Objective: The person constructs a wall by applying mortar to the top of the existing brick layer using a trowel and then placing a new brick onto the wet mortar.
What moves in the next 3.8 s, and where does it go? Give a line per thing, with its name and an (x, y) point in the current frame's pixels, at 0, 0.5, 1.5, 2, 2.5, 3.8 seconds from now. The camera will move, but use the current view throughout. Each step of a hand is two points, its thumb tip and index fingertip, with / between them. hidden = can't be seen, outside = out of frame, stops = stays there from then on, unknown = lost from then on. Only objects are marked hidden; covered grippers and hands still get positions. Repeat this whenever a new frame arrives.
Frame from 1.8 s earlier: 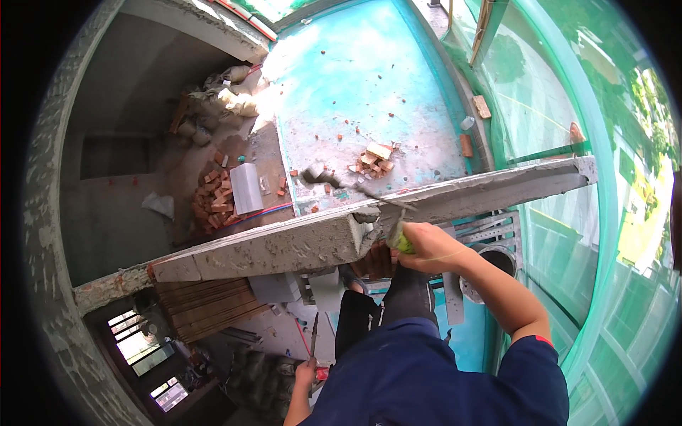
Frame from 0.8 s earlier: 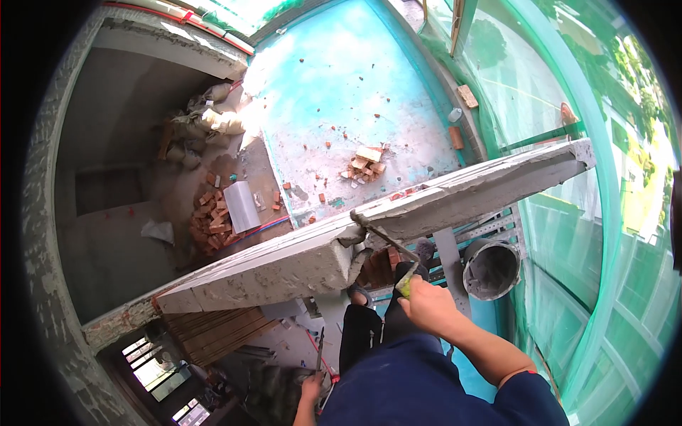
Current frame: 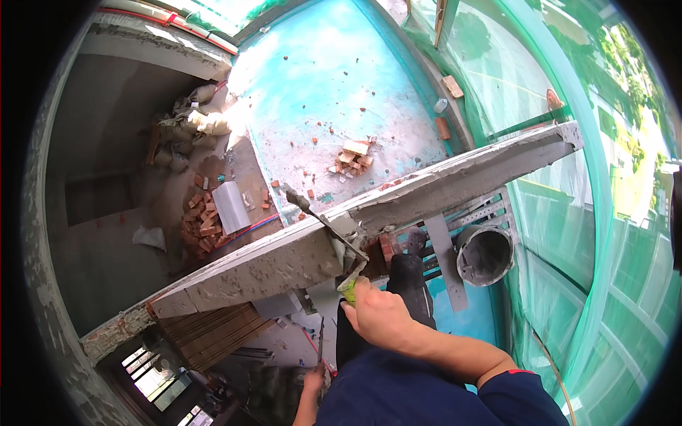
green-handled trowel: (336, 235) (400, 240) (421, 210) (372, 192) (339, 184) (313, 210)
metal brick cleaver: (321, 341) (313, 333) (303, 338) (319, 351) (336, 362) (347, 377)
left hand: (324, 363)/(325, 373) (313, 356)/(316, 366) (304, 360)/(304, 370) (322, 374)/(324, 386) (343, 384)/(346, 394) (352, 393)/(352, 395)
right hand: (349, 306)/(365, 290) (412, 295)/(422, 282) (455, 255)/(460, 245) (410, 167)/(409, 169) (358, 146)/(358, 148) (297, 172)/(299, 174)

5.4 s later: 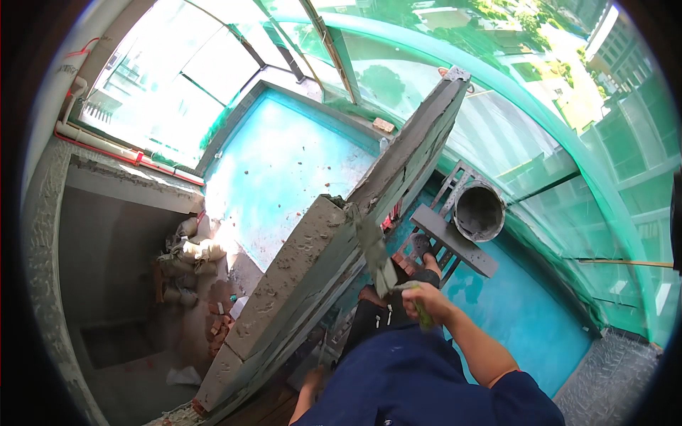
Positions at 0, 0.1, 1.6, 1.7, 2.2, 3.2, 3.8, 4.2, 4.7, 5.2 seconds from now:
green-handled trowel: (383, 271) (391, 258) (421, 265) (456, 257) (468, 225) stops
metal brick cleaver: (323, 349) (324, 346) (324, 351) (335, 344) (378, 300) (318, 327) hidden hidden hidden hidden
long gray concrete block: (453, 241) (453, 241) (453, 241) (453, 241) (453, 241) (453, 241) (453, 241) (453, 241) (444, 238) (447, 254)
left hand: (322, 365)/(323, 371) (323, 362)/(324, 367) (325, 373)/(322, 371) (333, 362)/(330, 367) (383, 317)/(383, 321) (309, 342)/(304, 340) (276, 316)/(267, 313) (421, 253)/(419, 234) (423, 232)/(433, 222) (419, 251)/(432, 236)
right hand: (403, 296)/(407, 300) (410, 283)/(411, 288) (397, 291)/(402, 288) (441, 265)/(444, 269) (482, 257)/(482, 261) (466, 296)/(470, 291) (461, 285)/(474, 277) (473, 277)/(488, 259) (474, 278)/(484, 263) (479, 303)/(491, 281)

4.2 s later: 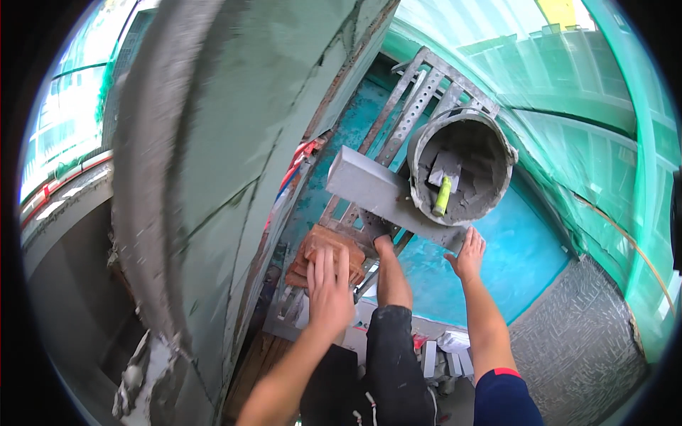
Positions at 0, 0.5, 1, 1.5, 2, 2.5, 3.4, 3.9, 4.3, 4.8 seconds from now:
long gray concrete block: (394, 200) (400, 203) (401, 271) outside hidden hidden (103, 186) (119, 220) (94, 265) (75, 197)
left hand: (350, 286)/(342, 251) (362, 196)/(381, 175) (348, 274)/(371, 248) outside unknown
right hand: (446, 256)/(472, 230) (448, 249)/(465, 229) (451, 314)/(473, 289) (507, 418)/(540, 412) unknown

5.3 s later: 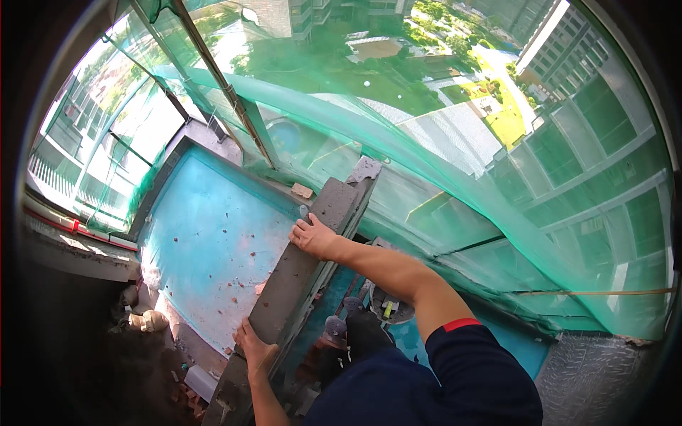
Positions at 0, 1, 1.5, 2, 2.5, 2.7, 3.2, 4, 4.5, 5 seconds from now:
metal brick cleaver: (226, 403) (226, 403) (226, 403) (231, 395) (209, 383) (229, 309) (406, 176) (371, 181) (361, 193) (354, 250)
left hand: (272, 345)/(246, 319) (271, 345)/(245, 316) (222, 399)/(208, 389) (232, 411)/(227, 406) (236, 394)/(225, 384) (260, 338)/(253, 320) (294, 315)/(263, 277) (286, 320)/(259, 283) (288, 319)/(260, 281) (259, 304)/(257, 306)
right hand: (309, 247)/(291, 234) (311, 251)/(291, 234) (374, 319)/(370, 304) (377, 308)/(376, 296) (315, 364)/(299, 341) (300, 362)/(292, 353) (415, 238)/(418, 245) (384, 204)/(387, 225) (381, 219)/(385, 237) (381, 297)/(379, 310)

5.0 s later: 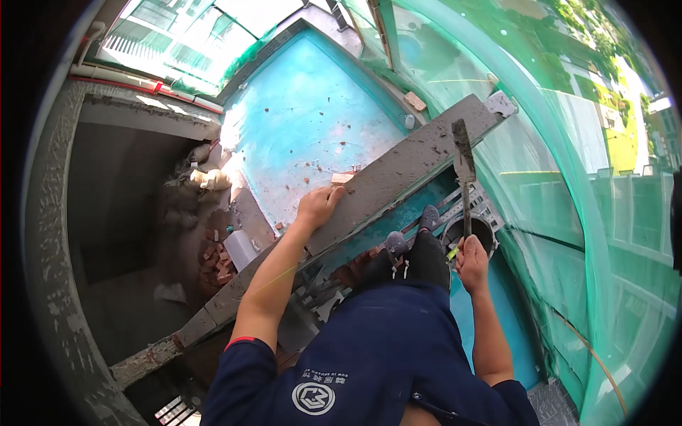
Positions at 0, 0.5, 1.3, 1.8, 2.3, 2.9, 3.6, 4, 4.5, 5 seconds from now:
metal brick cleaver: (466, 174) (379, 180) (431, 148) (445, 159) (498, 133) (484, 139) (481, 170) (454, 198) (504, 210) (459, 215)
left hand: (341, 189)/(337, 191) (345, 191)/(341, 198) (323, 192)/(318, 200) (303, 190)/(303, 193) (350, 161)/(352, 150) (348, 167)/(351, 151) (363, 168)/(361, 157) (362, 166)/(362, 152) (360, 159)/(369, 142) (368, 151)/(374, 138)
right hand: (470, 236)/(461, 248) (410, 234)/(412, 244) (425, 216)/(418, 231) (417, 204)/(408, 218) (442, 186)/(435, 198) (438, 188)/(435, 202) (449, 206)/(450, 215) (411, 236)/(415, 240) (444, 235)/(430, 249) (425, 240)/(419, 253)

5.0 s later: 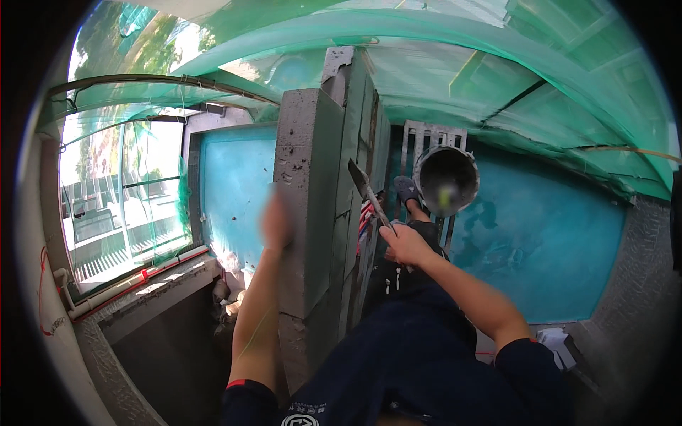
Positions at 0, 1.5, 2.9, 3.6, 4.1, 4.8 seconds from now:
metal brick cleaver: (369, 193) (350, 220) (291, 283) (344, 263) (335, 278) (248, 144)
left hand: (283, 205)/(278, 191) (451, 326)/(458, 323) (423, 319)/(430, 316) (411, 320)/(418, 315) (391, 326)/(395, 323) (297, 348)/(292, 356)
right hand: (382, 228)/(390, 241) (362, 194)/(359, 185) (329, 265)/(349, 261) (361, 240)/(360, 223) (348, 251)/(346, 234) (258, 114)/(273, 108)

